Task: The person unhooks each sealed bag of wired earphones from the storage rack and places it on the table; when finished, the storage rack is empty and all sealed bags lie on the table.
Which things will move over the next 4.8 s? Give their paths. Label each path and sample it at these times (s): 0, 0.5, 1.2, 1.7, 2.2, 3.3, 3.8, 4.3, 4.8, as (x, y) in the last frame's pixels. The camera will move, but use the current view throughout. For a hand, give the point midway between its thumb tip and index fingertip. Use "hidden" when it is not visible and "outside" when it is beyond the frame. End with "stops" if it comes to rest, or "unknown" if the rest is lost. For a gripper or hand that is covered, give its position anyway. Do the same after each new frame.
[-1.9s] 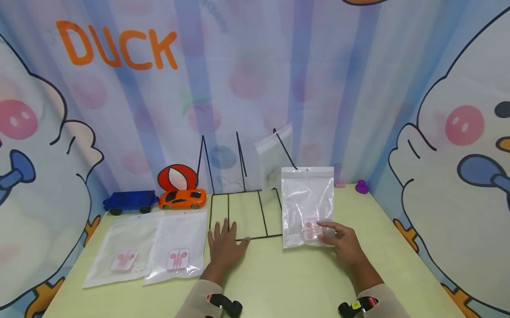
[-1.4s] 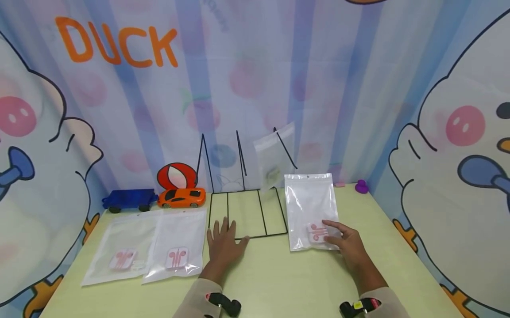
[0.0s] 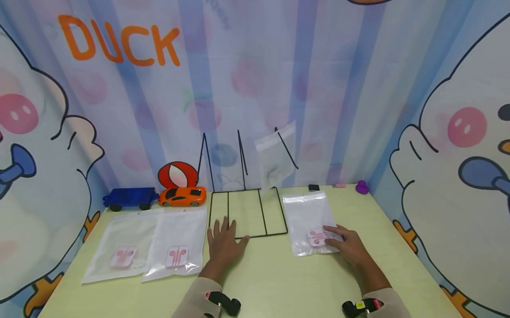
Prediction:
right hand: (319, 228) (319, 229) (320, 231) (324, 227) (317, 214) (264, 193) (265, 188) (282, 174) (287, 168)

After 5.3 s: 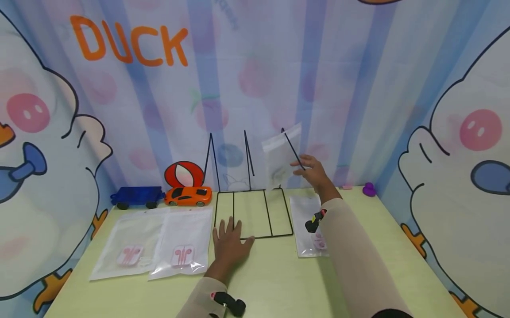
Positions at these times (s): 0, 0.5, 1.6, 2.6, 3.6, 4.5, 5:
sealed bag of gray earphones in a white case: (282, 156) (282, 156) (284, 162) (287, 172) (292, 185) (299, 197) (301, 201)
right hand: (290, 167) (288, 167) (286, 181) (291, 191) (297, 204) (301, 216) (304, 221)

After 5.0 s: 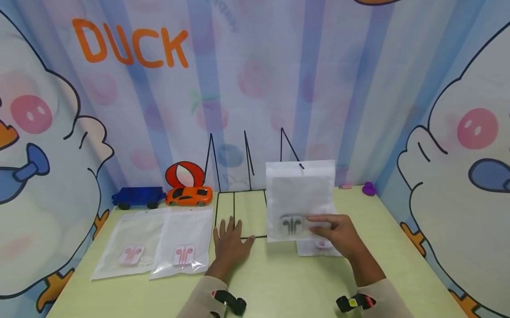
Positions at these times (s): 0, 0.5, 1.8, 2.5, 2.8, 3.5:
sealed bag of gray earphones in a white case: (300, 201) (302, 207) (341, 215) (360, 216) (361, 217) (367, 222)
right hand: (304, 220) (306, 227) (347, 224) (367, 221) (373, 221) (380, 225)

